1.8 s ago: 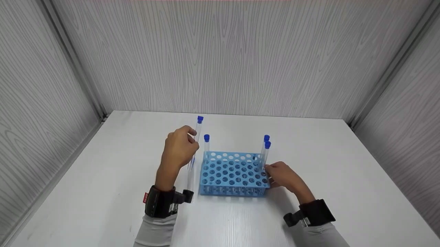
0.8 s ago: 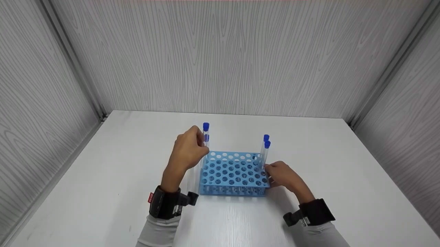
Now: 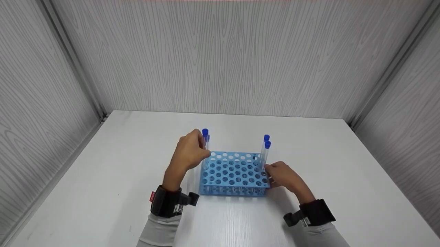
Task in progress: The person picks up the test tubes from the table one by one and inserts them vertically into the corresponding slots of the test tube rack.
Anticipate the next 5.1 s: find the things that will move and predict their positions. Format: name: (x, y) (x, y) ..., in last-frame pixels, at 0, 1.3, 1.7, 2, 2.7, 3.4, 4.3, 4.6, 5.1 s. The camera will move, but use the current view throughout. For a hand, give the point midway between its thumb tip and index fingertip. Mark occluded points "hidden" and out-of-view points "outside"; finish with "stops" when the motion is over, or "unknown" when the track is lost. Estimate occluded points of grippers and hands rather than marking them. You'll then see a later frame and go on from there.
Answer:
clear test tube with blue cap: (205, 147) (205, 154) stops
left hand: (203, 145) (202, 154) (203, 154) (203, 154) (203, 155) (201, 158) (196, 152) (194, 149) (191, 154)

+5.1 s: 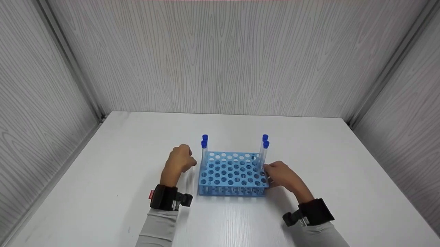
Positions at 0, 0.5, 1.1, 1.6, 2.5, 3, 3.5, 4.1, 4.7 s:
clear test tube with blue cap: (188, 176) (188, 176) (188, 177) (189, 177) (189, 177) (189, 176) (190, 174) (190, 169) (192, 162)
left hand: (190, 155) (190, 161) (190, 164) (189, 165) (189, 164) (189, 164) (190, 163) (191, 158) (193, 150)

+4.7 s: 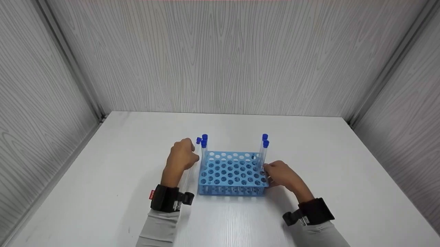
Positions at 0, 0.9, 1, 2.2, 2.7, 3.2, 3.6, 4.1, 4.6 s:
clear test tube with blue cap: (192, 162) (195, 151) (195, 150) (209, 146) (214, 143) (219, 143) (221, 146) (223, 146) (226, 146)
left hand: (193, 150) (193, 138) (193, 137) (206, 137) (212, 135) (217, 136) (219, 139) (220, 139) (223, 139)

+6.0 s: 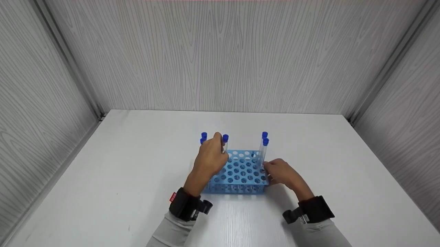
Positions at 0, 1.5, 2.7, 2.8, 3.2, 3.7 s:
left hand: (221, 145) (221, 144) (185, 122) (185, 123) (186, 128) (186, 129)

